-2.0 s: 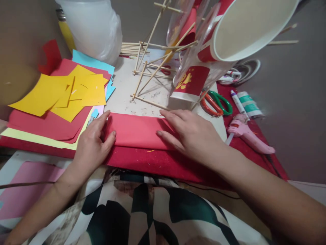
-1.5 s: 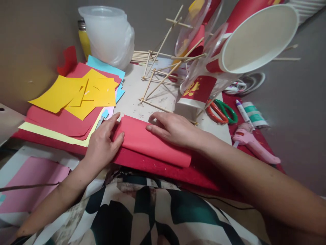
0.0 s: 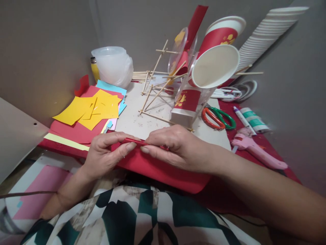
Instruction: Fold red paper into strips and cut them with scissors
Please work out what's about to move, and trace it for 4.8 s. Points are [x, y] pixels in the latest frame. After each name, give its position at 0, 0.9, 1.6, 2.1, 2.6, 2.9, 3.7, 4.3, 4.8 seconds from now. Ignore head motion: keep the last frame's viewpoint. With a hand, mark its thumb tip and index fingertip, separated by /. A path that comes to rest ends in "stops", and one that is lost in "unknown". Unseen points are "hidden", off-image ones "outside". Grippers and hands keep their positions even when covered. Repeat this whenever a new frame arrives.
red paper sheet: [158, 163] [136, 136] [142, 144] [140, 146] [140, 148] [141, 148] [139, 154] [148, 164] [159, 120]
left hand: [136, 144]/[139, 141] [92, 123]/[92, 128] [112, 134]/[105, 119] [159, 181]/[163, 156] [158, 182]/[160, 158] [147, 177]/[153, 156] [116, 160]/[110, 136] [98, 133]/[97, 113] [144, 105]/[141, 93]
right hand: [143, 150]/[151, 159] [177, 122]/[178, 127] [171, 130]/[174, 135] [169, 136]/[171, 139] [152, 184]/[157, 153] [154, 185]/[158, 152] [139, 153]/[139, 137] [132, 146]/[142, 146] [169, 105]/[172, 106]

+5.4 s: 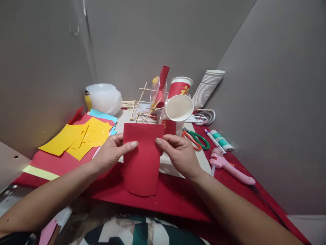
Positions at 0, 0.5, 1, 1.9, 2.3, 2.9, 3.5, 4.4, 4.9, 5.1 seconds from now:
red paper sheet: [143, 159] [136, 157] [146, 153] [134, 159] [138, 173] [137, 169] [139, 170] [145, 146] [153, 154] [153, 162]
left hand: [139, 144]/[141, 139] [130, 138]/[136, 140] [126, 131]/[127, 124] [114, 146]/[112, 130] [111, 139]/[106, 121] [136, 140]/[133, 143] [135, 141]/[131, 145] [131, 126]/[122, 127] [130, 131]/[119, 143] [135, 150]/[126, 151]
right hand: [154, 139]/[158, 152] [150, 143]/[146, 153] [151, 144]/[150, 148] [159, 146]/[159, 140] [154, 154]/[150, 132] [177, 171]/[154, 159] [178, 169]/[160, 154] [172, 172]/[163, 159] [174, 169]/[173, 167] [179, 167]/[176, 166]

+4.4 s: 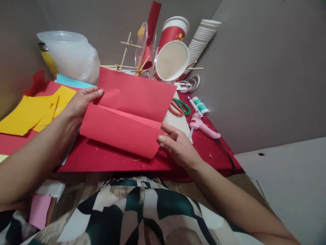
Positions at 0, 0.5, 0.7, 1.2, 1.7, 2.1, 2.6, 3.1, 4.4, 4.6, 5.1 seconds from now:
red paper sheet: [130, 114] [138, 122] [138, 130] [139, 131] [128, 137] [120, 141] [124, 146] [128, 145] stops
wooden stick frame model with paper cups: [160, 75] [160, 75] [160, 75] [160, 75] [160, 75] [160, 75] [160, 75] [160, 75] [157, 82] stops
left hand: [110, 91]/[100, 95] [110, 97]/[99, 114] [119, 119]/[109, 122] [122, 118]/[114, 126] [111, 120]/[111, 117] [103, 113]/[103, 113] [93, 103]/[97, 98] [128, 143]/[133, 128] [117, 111]/[116, 110] [118, 109]/[117, 112] [118, 108]/[116, 112]
right hand: [158, 136]/[149, 125] [160, 133]/[158, 131] [164, 130]/[161, 131] [164, 139]/[157, 126] [150, 123]/[145, 122] [147, 123]/[144, 119] [150, 125]/[145, 122] [161, 125]/[148, 116] [158, 124]/[155, 122] [159, 122]/[156, 122] [159, 114]/[157, 117]

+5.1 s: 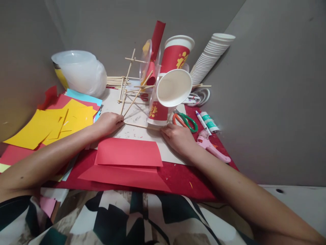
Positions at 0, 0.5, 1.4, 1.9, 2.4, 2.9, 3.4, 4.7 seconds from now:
red paper sheet: [127, 161] [127, 161] [127, 161] [131, 155] [132, 159] [134, 152] [134, 157] [132, 169]
left hand: [122, 122]/[120, 125] [122, 118]/[120, 121] [122, 118]/[120, 120] [107, 135]/[107, 136] [96, 154]/[106, 134] [110, 149]/[113, 143] [110, 139]/[112, 139] [132, 176]/[139, 153]
right hand: [163, 131]/[161, 133] [161, 126]/[161, 128] [163, 127]/[161, 126] [162, 166]/[155, 156] [158, 167]/[150, 142] [158, 137]/[158, 142] [158, 138]/[154, 135] [161, 150]/[151, 141]

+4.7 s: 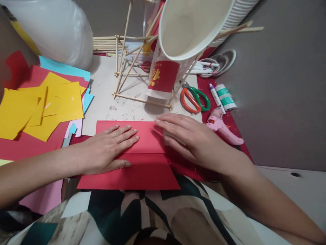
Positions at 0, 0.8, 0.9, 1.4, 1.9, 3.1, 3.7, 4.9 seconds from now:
red paper sheet: [131, 153] [134, 157] [133, 157] [134, 159] [135, 157] [132, 151] [134, 151] [140, 147]
left hand: [129, 164]/[138, 138] [128, 164]/[130, 134] [128, 164]/[131, 131] [126, 163]/[131, 131] [122, 158]/[123, 126] [137, 162]/[136, 126] [115, 148]/[113, 120] [100, 151]/[111, 141]
right hand: [164, 136]/[151, 125] [141, 143]/[135, 126] [139, 145]/[132, 128] [136, 146]/[130, 128] [144, 146]/[139, 126] [138, 152]/[135, 126] [168, 149]/[159, 130] [190, 149]/[172, 140]

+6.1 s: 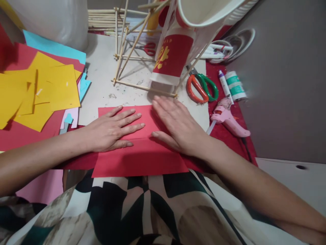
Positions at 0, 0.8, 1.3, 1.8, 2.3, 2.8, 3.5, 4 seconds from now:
red paper sheet: [137, 140] [136, 139] [136, 144] [136, 142] [141, 129] [142, 129] [141, 128] [140, 115]
left hand: [132, 145]/[143, 126] [115, 136]/[117, 111] [91, 163]/[108, 148] [94, 163]/[109, 146] [102, 139]/[119, 133] [107, 142]/[118, 135] [106, 142]/[116, 135] [109, 130]/[109, 128]
right hand: [153, 134]/[150, 101] [155, 132]/[150, 109] [173, 164]/[164, 153] [175, 152]/[162, 148] [182, 140]/[167, 136] [179, 140]/[166, 132] [179, 138]/[166, 126] [173, 123]/[181, 133]

